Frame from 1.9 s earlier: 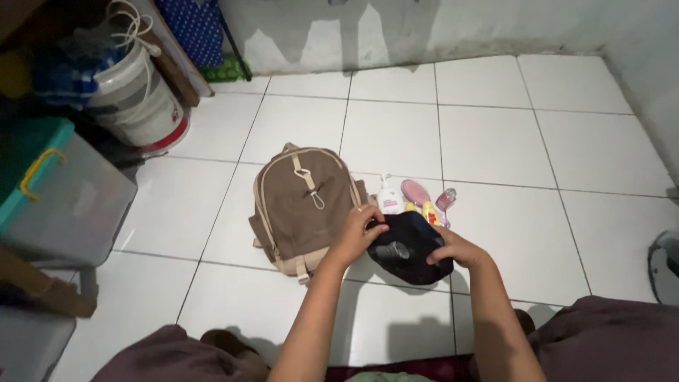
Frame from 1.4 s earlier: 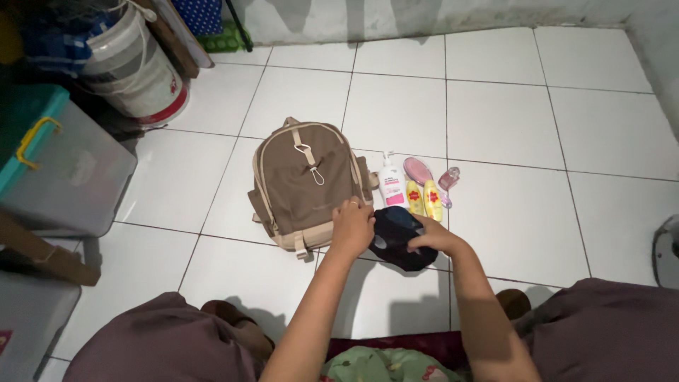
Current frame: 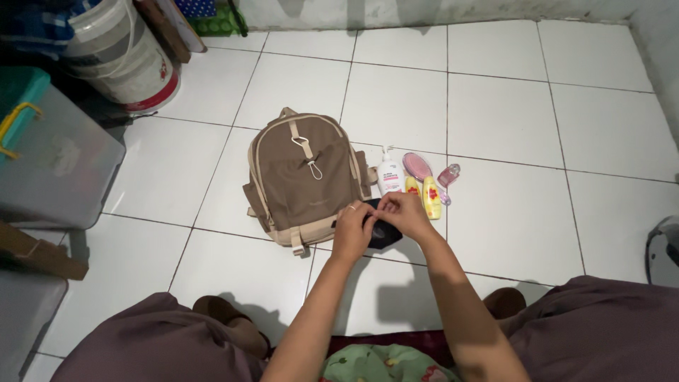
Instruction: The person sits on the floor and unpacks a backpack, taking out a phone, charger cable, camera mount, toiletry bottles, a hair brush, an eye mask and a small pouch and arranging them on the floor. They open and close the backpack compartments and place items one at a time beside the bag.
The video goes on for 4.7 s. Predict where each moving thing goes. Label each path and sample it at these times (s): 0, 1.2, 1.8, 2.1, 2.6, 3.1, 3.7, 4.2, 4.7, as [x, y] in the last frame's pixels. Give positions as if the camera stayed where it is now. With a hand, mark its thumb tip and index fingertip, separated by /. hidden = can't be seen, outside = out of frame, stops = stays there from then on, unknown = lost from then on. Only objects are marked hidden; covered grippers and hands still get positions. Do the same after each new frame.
black mesh pouch: [380, 226] [374, 242] [377, 249] [369, 248] [376, 251] stops
small white jar: hidden hidden [388, 237] [386, 235] [383, 232] [455, 206] [463, 188] [469, 177] hidden
blue-lidded jar: hidden [367, 239] [367, 245] [367, 241] [370, 243] [370, 243] [383, 226] [420, 197] [467, 194]
left hand: [376, 216]/[371, 213] [379, 255]/[376, 249] [375, 269]/[374, 263] [363, 258]/[365, 236] [364, 257]/[364, 232] [367, 260]/[363, 233] [386, 242]/[373, 216] [425, 204]/[421, 174] [377, 244]/[381, 236]
right hand: [377, 213]/[382, 210] [399, 231]/[398, 230] [409, 238]/[410, 237] [380, 245]/[379, 227] [386, 248]/[386, 227] [440, 212]/[458, 207] [451, 200]/[473, 191] [416, 202]/[412, 193] [469, 190]/[478, 193]

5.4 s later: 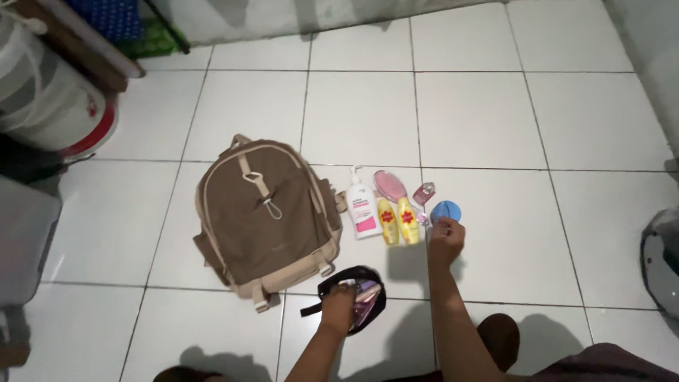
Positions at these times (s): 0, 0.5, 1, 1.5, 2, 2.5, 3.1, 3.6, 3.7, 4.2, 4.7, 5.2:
metallic magenta cosmetic tube: hidden [360, 288] [400, 246] [434, 235] stops
beige cosmetic tube: hidden hidden hidden hidden hidden [365, 264] [465, 228] [450, 240] [446, 239] [444, 241] [437, 242] [437, 242]
left hand: [351, 306]/[354, 292] [354, 299]/[350, 292] [369, 294]/[359, 283] [353, 304]/[352, 290] [350, 304]/[350, 297] [355, 283]/[354, 278] [360, 294]/[360, 293] [360, 314]/[359, 312] [360, 305]/[360, 302] [370, 305]/[368, 299] [366, 307]/[367, 300] [374, 303]/[373, 299]
right hand: [438, 225]/[442, 220] [366, 262]/[362, 262] [390, 245]/[391, 239] [424, 235]/[431, 235] [427, 253]/[431, 248] [388, 263]/[379, 258] [460, 230]/[461, 222] [440, 239]/[442, 237] [437, 239]/[438, 236] [436, 245]/[442, 240] [437, 260]/[438, 255] [410, 266]/[407, 262]

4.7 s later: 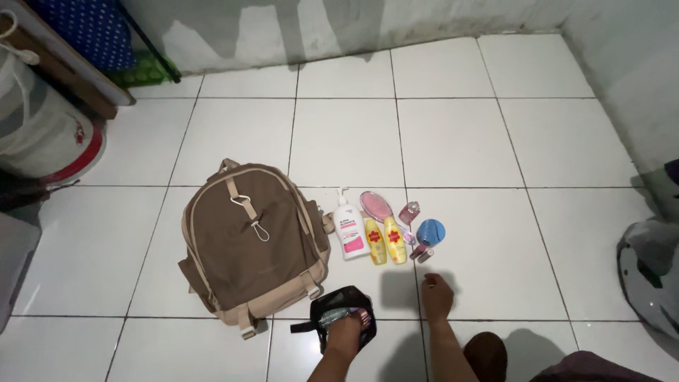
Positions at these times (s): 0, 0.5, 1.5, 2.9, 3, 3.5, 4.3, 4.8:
green spray bottle with purple cap: hidden hidden hidden [350, 292] [355, 288] [425, 212] [442, 210] [432, 211]
left hand: [356, 327]/[358, 320] [365, 322]/[363, 319] [346, 306]/[347, 305] [351, 306]/[350, 285] [358, 298]/[356, 278] [371, 283]/[365, 257] [347, 356]/[347, 299] [340, 303]/[334, 296]
right hand: [426, 276]/[426, 271] [399, 284]/[396, 280] [419, 269]/[424, 266] [366, 283]/[351, 268] [366, 281]/[354, 267] [434, 211]/[435, 202] [440, 215]/[453, 202] [353, 286]/[354, 283]

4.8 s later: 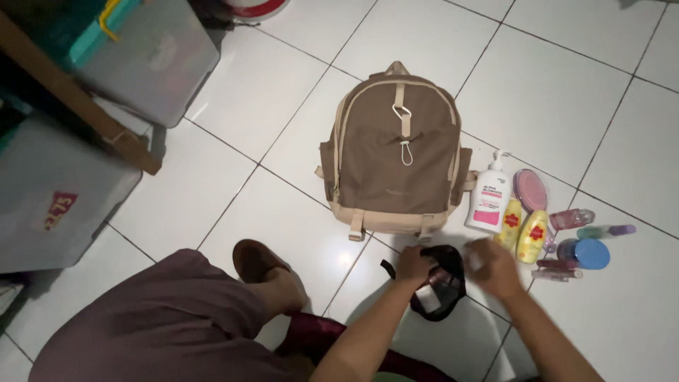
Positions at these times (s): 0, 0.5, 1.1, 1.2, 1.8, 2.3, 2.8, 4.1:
black mesh pouch: [436, 282] [443, 268] [445, 275] [446, 272] [446, 272] [447, 272] [446, 277] [439, 277]
small pink-capped bottle: [435, 277] [447, 269] [463, 258] [483, 250] [492, 242] stops
small white dropper bottle: [426, 298] [426, 298] [426, 298] [426, 298] [426, 298] [446, 292] [451, 290] [497, 254]
left hand: [434, 259]/[430, 250] [434, 251]/[428, 250] [423, 255]/[423, 253] [425, 257]/[421, 254] [424, 269]/[420, 251] [432, 280]/[426, 256] [421, 279]/[414, 254] [409, 257]/[409, 257]
right hand: [467, 256]/[469, 254] [452, 276]/[445, 262] [460, 263]/[460, 251] [481, 251]/[483, 245] [487, 240]/[493, 236] [440, 294]/[438, 280] [455, 288]/[456, 274] [416, 274]/[425, 273]

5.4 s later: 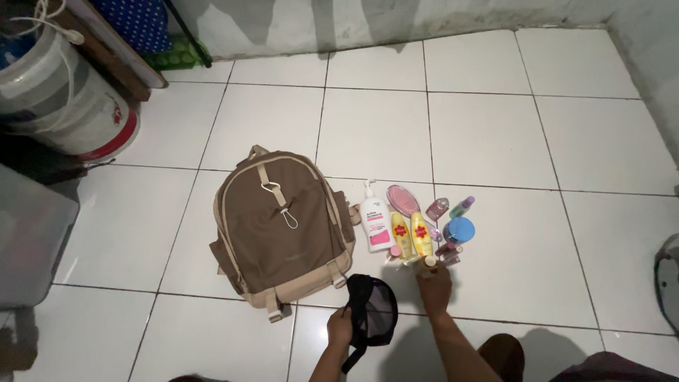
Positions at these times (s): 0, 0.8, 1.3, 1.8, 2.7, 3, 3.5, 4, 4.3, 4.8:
black mesh pouch: [371, 310] [385, 289] [363, 269] [370, 277] [376, 261] [385, 262] [399, 298] [431, 302] [486, 251] [500, 273]
left hand: [349, 304]/[351, 304] [348, 269]/[347, 252] [362, 267]/[361, 250] [368, 274]/[363, 267] [372, 283]/[361, 267] [376, 277]/[371, 274] [381, 284]/[371, 270] [363, 301]/[360, 302] [368, 292]/[368, 290] [375, 298]/[374, 295]
right hand: [418, 272]/[432, 261] [401, 264]/[394, 256] [366, 274]/[369, 258] [380, 256]/[383, 251] [399, 248]/[400, 244] [402, 241]/[403, 237] [400, 278]/[394, 267] [436, 283]/[430, 276] [517, 240]/[511, 237] [471, 282]/[489, 262]

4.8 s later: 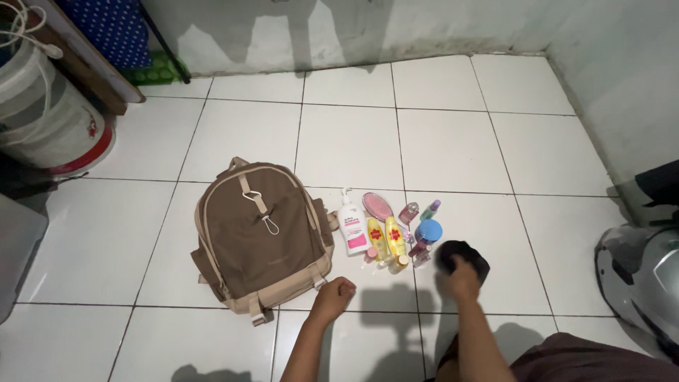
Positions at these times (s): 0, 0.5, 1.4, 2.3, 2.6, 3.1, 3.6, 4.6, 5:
brown backpack: [264, 237] [264, 233] [266, 224] [269, 253] [268, 250] [276, 255] [253, 269] [226, 273] [250, 267]
left hand: [353, 292]/[352, 290] [257, 273]/[252, 268] [228, 213]/[223, 222] [240, 235]/[259, 246] [240, 235]/[261, 244] [232, 255]/[230, 265] [258, 247]/[252, 242] [273, 250]/[270, 249] [318, 330]/[324, 323]
right hand: [439, 274]/[454, 255] [438, 279]/[442, 270] [420, 230]/[426, 226] [281, 317]/[283, 317] [293, 283]/[291, 289] [311, 185]/[310, 191] [285, 214]/[287, 220] [338, 257]/[337, 265] [342, 244]/[344, 244]

